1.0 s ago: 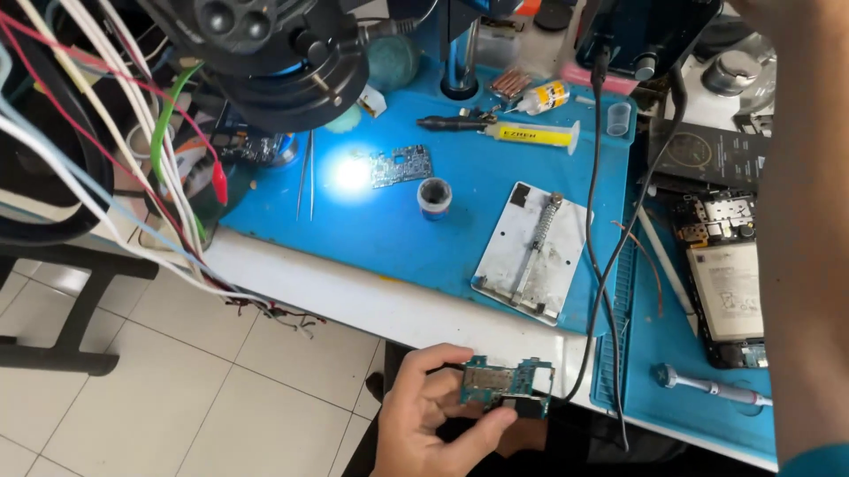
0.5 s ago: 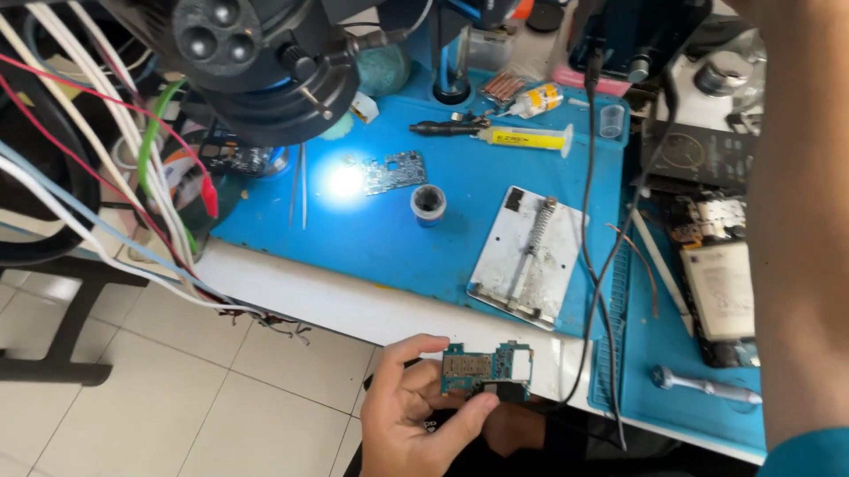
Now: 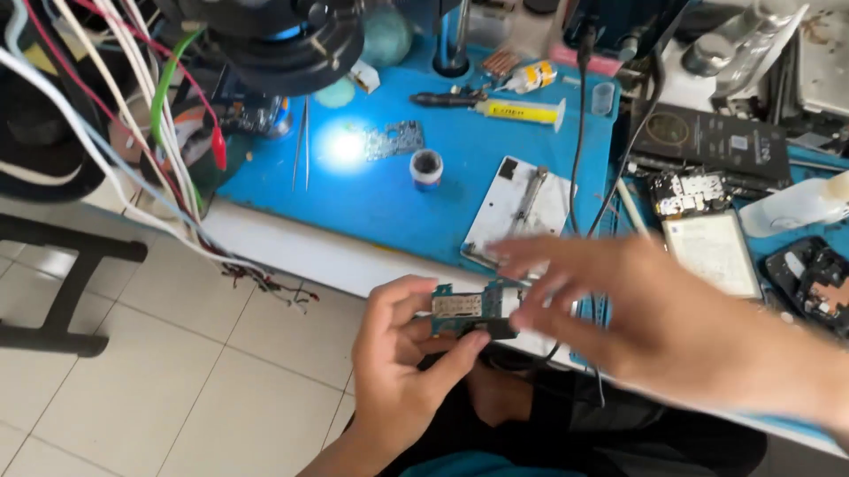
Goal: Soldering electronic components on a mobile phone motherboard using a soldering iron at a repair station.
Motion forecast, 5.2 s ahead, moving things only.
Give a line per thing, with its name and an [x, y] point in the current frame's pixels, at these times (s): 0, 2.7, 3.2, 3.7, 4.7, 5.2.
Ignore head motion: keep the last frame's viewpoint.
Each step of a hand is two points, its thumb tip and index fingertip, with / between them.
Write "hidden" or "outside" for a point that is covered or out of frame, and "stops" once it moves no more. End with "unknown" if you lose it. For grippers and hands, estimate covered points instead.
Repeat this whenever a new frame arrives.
teal phone motherboard with silver SIM slot: [475, 309] [518, 239] [518, 239] [518, 239] [532, 235] [543, 238]
soldering iron with dark green grip: hidden hidden hidden [841, 171] [670, 304] [641, 313]
right hand: [537, 277]/[506, 227] [710, 121]/[702, 68] unknown

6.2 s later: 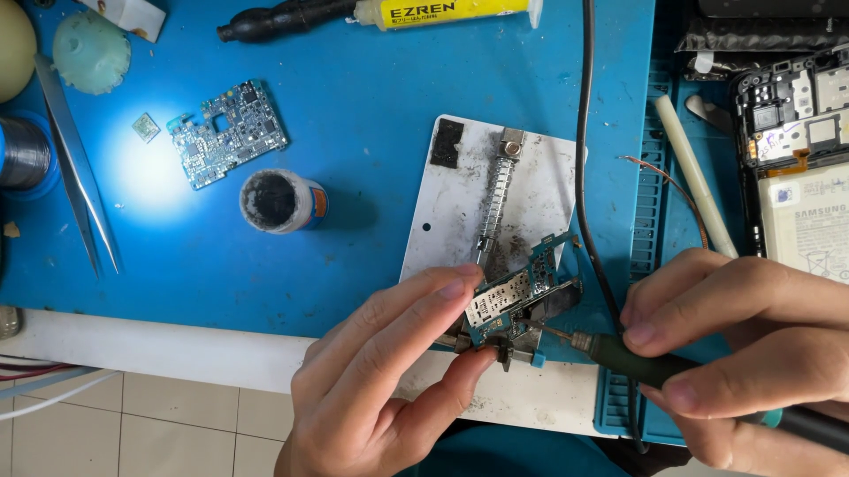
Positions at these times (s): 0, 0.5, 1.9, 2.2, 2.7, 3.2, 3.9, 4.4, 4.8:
soldering iron with dark green grip: [703, 384] [693, 394] [691, 399] [688, 403] [681, 403] [680, 401] [687, 402] [688, 396] [684, 391]
right hand: [651, 389]/[670, 393] [668, 418]/[664, 412] [667, 434]/[655, 418] [662, 452]/[652, 422] [659, 462]/[648, 426] [657, 456]/[651, 428] [674, 447]/[666, 418] [677, 438]/[667, 410] [675, 434]/[658, 411]

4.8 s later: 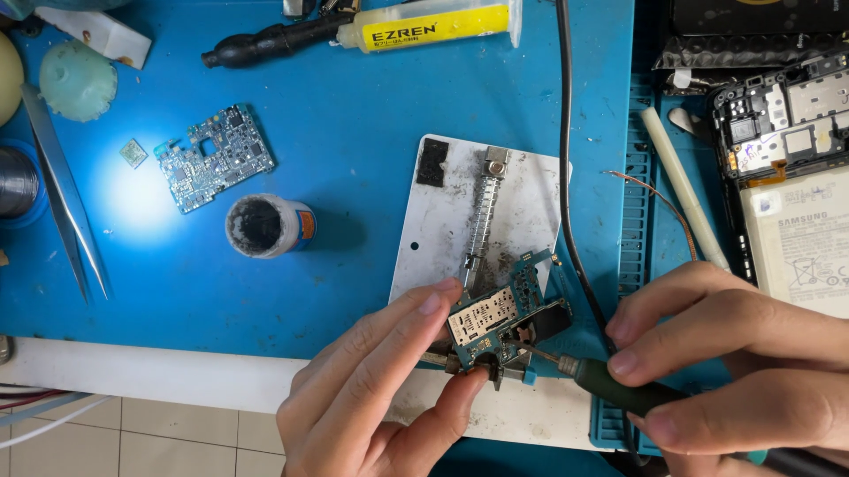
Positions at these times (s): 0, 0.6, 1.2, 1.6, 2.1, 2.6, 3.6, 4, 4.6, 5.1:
teal phone motherboard with silver SIM slot: [507, 315] [507, 316] [507, 317] [507, 316] [509, 316] [510, 317] [507, 313] [508, 314] [499, 313] [535, 325]
soldering iron with dark green grip: [671, 408] [668, 406] [670, 410] [671, 410] [675, 409] [670, 408] [680, 400] [679, 399] outside outside
left hand: [490, 373]/[441, 299] [487, 375]/[445, 300] [489, 375]/[448, 302] [488, 374]/[447, 303] [489, 377]/[449, 301] [488, 374]/[450, 303] [486, 372]/[449, 301] [486, 373]/[449, 303] [476, 370]/[426, 306] [511, 385]/[474, 343]
right hand: [664, 452]/[646, 429] [662, 443]/[641, 430] [651, 435]/[639, 432] [656, 439]/[639, 431] [667, 445]/[647, 435] [659, 443]/[640, 437] [649, 411]/[639, 415] [653, 412]/[639, 415] [789, 410]/outside outside

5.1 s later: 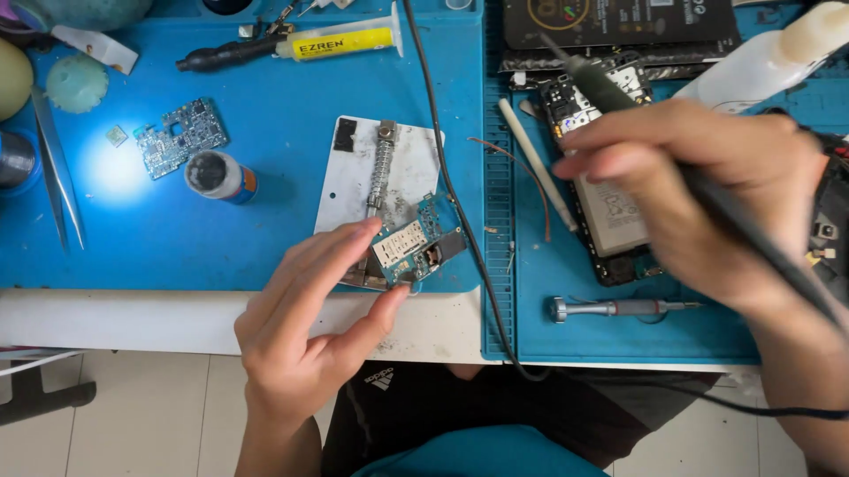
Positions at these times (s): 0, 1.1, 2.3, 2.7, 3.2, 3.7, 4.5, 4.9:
soldering iron with dark green grip: [690, 179] [557, 317] [597, 246] [565, 265] [544, 279] [544, 289] stops
copper desoldering wick strand: [528, 172] [527, 406] hidden hidden hidden hidden hidden hidden
left hand: [402, 290]/[361, 239] [456, 362]/[441, 327] [364, 261]/[393, 242] [373, 245]/[380, 259] [381, 252]/[386, 240] [387, 252]/[390, 234] [393, 259]/[396, 231] [397, 262]/[400, 231]
right hand: [611, 145]/[591, 129] [498, 370]/[544, 340] [577, 264]/[555, 228] [540, 286]/[521, 268] [525, 299]/[514, 284] [524, 307]/[518, 295] [525, 305]/[519, 293] [534, 309]/[522, 296]

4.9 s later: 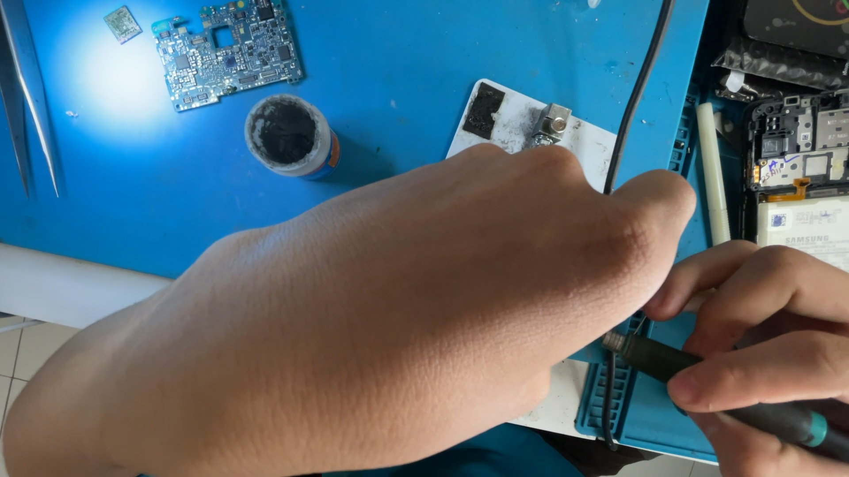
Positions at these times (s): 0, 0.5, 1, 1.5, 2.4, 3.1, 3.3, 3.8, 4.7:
left hand: [533, 319]/[556, 281] [544, 329]/[567, 280] [543, 346]/[566, 286] [549, 353]/[573, 284] [558, 376]/[587, 287] [558, 382]/[589, 276] [554, 390]/[590, 279] [544, 415]/[581, 290] [586, 397]/[624, 251]

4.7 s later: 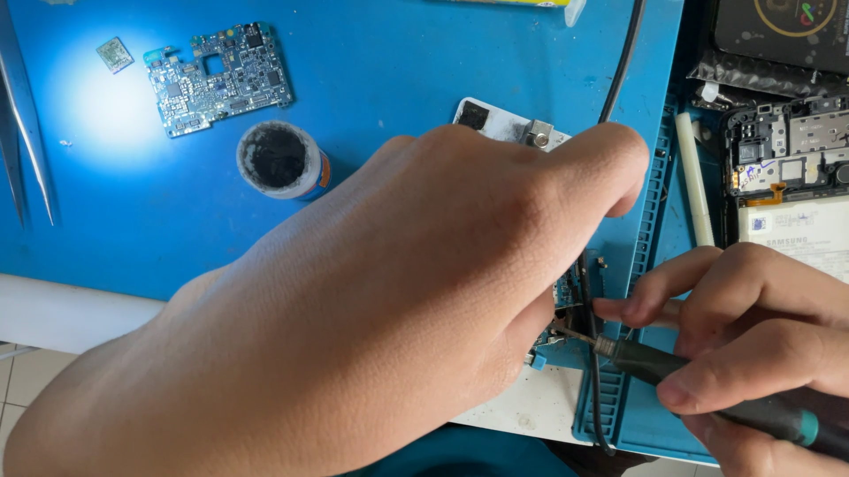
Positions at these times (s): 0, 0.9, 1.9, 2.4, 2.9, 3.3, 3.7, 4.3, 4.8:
soldering iron with dark green grip: [716, 391] [736, 395] [692, 399] [688, 405] [715, 411] [696, 406] [681, 403] [660, 401] [677, 402]
left hand: [568, 400]/[599, 255] [561, 437]/[602, 261] [566, 476]/[614, 270] outside/[619, 266] outside/[612, 273] [566, 463]/[619, 267] [583, 439]/[610, 258] [593, 399]/[596, 235] [595, 366]/[582, 222]
right hand: [667, 404]/[661, 400] [687, 411]/[692, 389] [637, 408]/[627, 396] [629, 418]/[616, 397] [656, 419]/[654, 408] [635, 430]/[635, 408] [641, 447]/[625, 411] [640, 457]/[613, 424] [646, 465]/[626, 426]

